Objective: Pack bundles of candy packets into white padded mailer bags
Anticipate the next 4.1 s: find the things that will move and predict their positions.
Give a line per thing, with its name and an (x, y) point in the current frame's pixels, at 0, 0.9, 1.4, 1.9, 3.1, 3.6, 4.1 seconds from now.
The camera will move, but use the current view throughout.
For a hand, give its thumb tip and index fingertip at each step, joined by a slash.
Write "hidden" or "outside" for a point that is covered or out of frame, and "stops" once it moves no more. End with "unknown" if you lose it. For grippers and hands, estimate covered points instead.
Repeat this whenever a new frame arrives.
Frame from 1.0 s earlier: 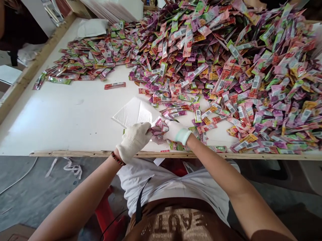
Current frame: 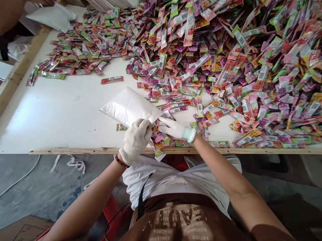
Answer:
white padded mailer bag: (129, 109) (115, 117) (113, 118) (106, 125) (183, 91) (177, 143) (163, 138)
bundle of candy packets: (158, 134) (154, 131) (155, 130) (152, 124) hidden hidden hidden
left hand: (150, 128)/(151, 128) (146, 126)/(145, 128) (144, 126)/(145, 127) (137, 122)/(138, 125) (136, 69)/(136, 77) (175, 171)/(166, 174) (162, 177)/(160, 184)
right hand: (157, 128)/(155, 123) (158, 115)/(157, 113) (154, 150)/(156, 145) (174, 137)/(175, 127) (215, 77)/(224, 107) (198, 179)/(192, 177) unknown

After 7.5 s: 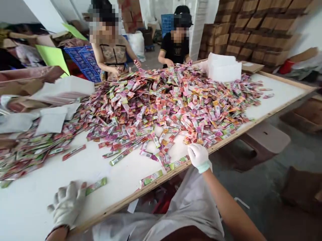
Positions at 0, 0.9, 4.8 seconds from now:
right hand: (190, 147)/(187, 146) (197, 140)/(198, 134) unknown

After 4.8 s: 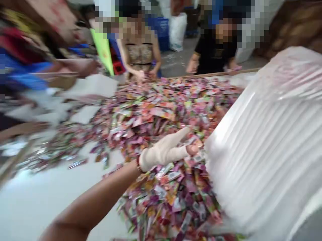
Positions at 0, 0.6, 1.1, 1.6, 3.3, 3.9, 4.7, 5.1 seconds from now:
stack of white padded mailers: hidden hidden (81, 235) (60, 199) (27, 214) stops
handful of loose candy packets: hidden hidden hidden hidden (143, 223) (101, 218) (122, 214) hidden

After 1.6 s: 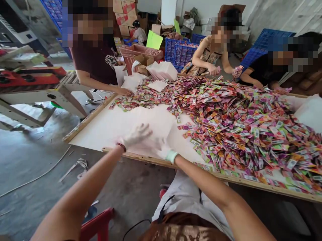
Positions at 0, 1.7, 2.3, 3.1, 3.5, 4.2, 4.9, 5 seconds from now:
stack of white padded mailers: (146, 129) (129, 128) stops
handful of loose candy packets: hidden (227, 147) (229, 119) (205, 142) hidden hidden hidden hidden
left hand: (149, 134)/(149, 125) (210, 141)/(207, 142) (223, 130)/(218, 120) (192, 150)/(191, 151) (203, 155)/(205, 156) (180, 143)/(182, 142) (178, 149)/(179, 149) (178, 147)/(180, 147)

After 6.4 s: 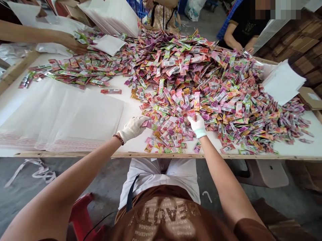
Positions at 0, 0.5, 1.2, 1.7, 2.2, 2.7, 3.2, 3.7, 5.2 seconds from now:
bundle of candy packets: hidden hidden hidden (169, 131) (166, 137) (173, 129) (179, 126) (170, 142) (164, 135)
left hand: (145, 127)/(149, 121) (161, 141)/(166, 139) (155, 145)/(156, 143) (146, 125)/(149, 121) (150, 138)/(147, 135) (158, 133)/(156, 131) (171, 130)/(171, 125) (161, 146)/(162, 140) (168, 136)/(167, 131)
right hand: (189, 116)/(191, 118) (170, 140)/(176, 137) (182, 128)/(184, 127) (186, 136)/(182, 129) (187, 140)/(180, 136) (186, 131)/(186, 125) (188, 130)/(190, 126) (183, 142)/(183, 138) (156, 139)/(157, 131)

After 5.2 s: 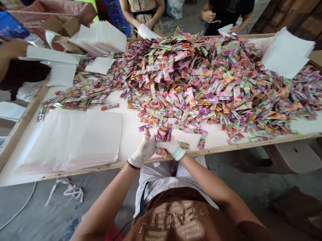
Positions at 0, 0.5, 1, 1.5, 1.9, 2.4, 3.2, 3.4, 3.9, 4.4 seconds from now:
bundle of candy packets: (163, 138) (166, 140) (160, 141) (157, 141) hidden hidden (153, 129) (152, 119) hidden hidden
white padded mailer bag: hidden (99, 136) (135, 136) (130, 139) (131, 138) (132, 135) (139, 130) (150, 128) (154, 120) (162, 152)
left hand: (165, 139)/(166, 133) (95, 152)/(101, 149) (156, 141)/(158, 140) (151, 138)/(152, 141) (155, 137)/(156, 135) (158, 138)/(159, 138) (141, 125)/(145, 124) (142, 114)/(143, 116) (139, 108)/(137, 110) (151, 167)/(147, 175)
right hand: (154, 144)/(156, 136) (161, 140)/(163, 142) (160, 146)/(160, 137) (158, 146)/(159, 139) (158, 148)/(157, 142) (156, 145)/(155, 139) (164, 123)/(161, 124) (157, 113)/(165, 120) (163, 108)/(179, 114) unknown

